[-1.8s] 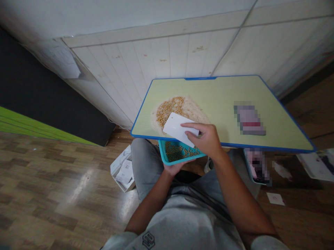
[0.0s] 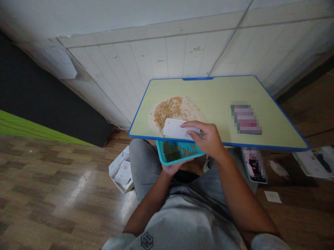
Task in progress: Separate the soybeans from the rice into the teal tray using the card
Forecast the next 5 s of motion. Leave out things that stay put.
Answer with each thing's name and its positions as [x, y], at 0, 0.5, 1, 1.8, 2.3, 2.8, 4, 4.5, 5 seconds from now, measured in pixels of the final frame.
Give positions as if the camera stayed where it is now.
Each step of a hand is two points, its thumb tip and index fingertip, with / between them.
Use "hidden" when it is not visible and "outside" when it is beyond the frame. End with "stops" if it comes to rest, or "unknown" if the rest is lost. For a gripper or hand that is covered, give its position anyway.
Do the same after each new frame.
white card: [181, 129] [178, 132] [183, 128] [177, 130] [185, 128] [180, 129] [165, 131] [152, 133] [142, 131]
right hand: [187, 131]/[179, 128] [185, 134]/[176, 131] [190, 130]/[182, 126] [184, 132]/[175, 129] [192, 130]/[184, 126] [187, 132]/[178, 129] [175, 128]/[167, 126] [161, 130]/[153, 127] [151, 128]/[143, 125]

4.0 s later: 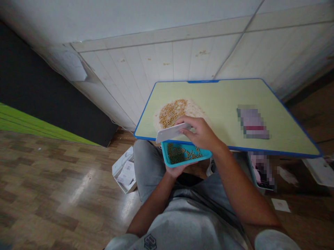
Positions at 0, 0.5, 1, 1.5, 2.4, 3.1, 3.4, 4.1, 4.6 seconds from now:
white card: [171, 133] [157, 135] [147, 132] [168, 118] [179, 121] [186, 126] [188, 127] [187, 127] [186, 130]
right hand: [180, 131]/[173, 129] [167, 132]/[158, 129] [157, 129]/[149, 126] [177, 119]/[170, 113] [187, 121]/[179, 118] [193, 126]/[187, 124] [194, 127]/[188, 125] [194, 128]/[188, 125] [192, 131]/[187, 128]

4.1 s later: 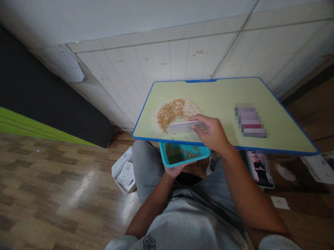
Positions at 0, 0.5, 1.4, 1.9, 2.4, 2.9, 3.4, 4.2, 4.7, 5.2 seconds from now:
white card: [185, 127] [184, 130] [183, 134] stops
right hand: [192, 128]/[186, 124] [190, 131]/[185, 128] [192, 135]/[185, 130] stops

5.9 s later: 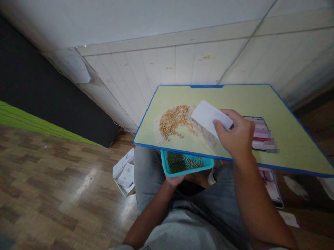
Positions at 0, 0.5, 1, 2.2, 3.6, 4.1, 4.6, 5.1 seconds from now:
white card: [211, 119] [212, 121] [210, 124] [200, 128] [196, 127] [196, 126] [194, 127] [197, 125]
right hand: [216, 122]/[214, 115] [216, 123]/[213, 116] [213, 126]/[210, 118] [205, 131]/[200, 123] [201, 131]/[196, 124] [201, 131]/[196, 123] [200, 131]/[195, 124] [201, 129]/[197, 121]

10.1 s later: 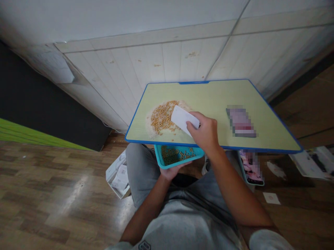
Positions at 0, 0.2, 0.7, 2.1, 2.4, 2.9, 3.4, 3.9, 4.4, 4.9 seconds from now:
white card: [184, 120] [187, 119] [187, 121] [192, 117] [187, 120] [184, 120] [184, 119] [183, 120] [184, 121] [184, 124]
right hand: [189, 122]/[185, 115] [190, 121]/[187, 114] [190, 123]/[187, 116] [195, 120]/[194, 113] [190, 123]/[187, 117] [188, 123]/[184, 117] [188, 123]/[185, 116] [188, 123]/[184, 117] stops

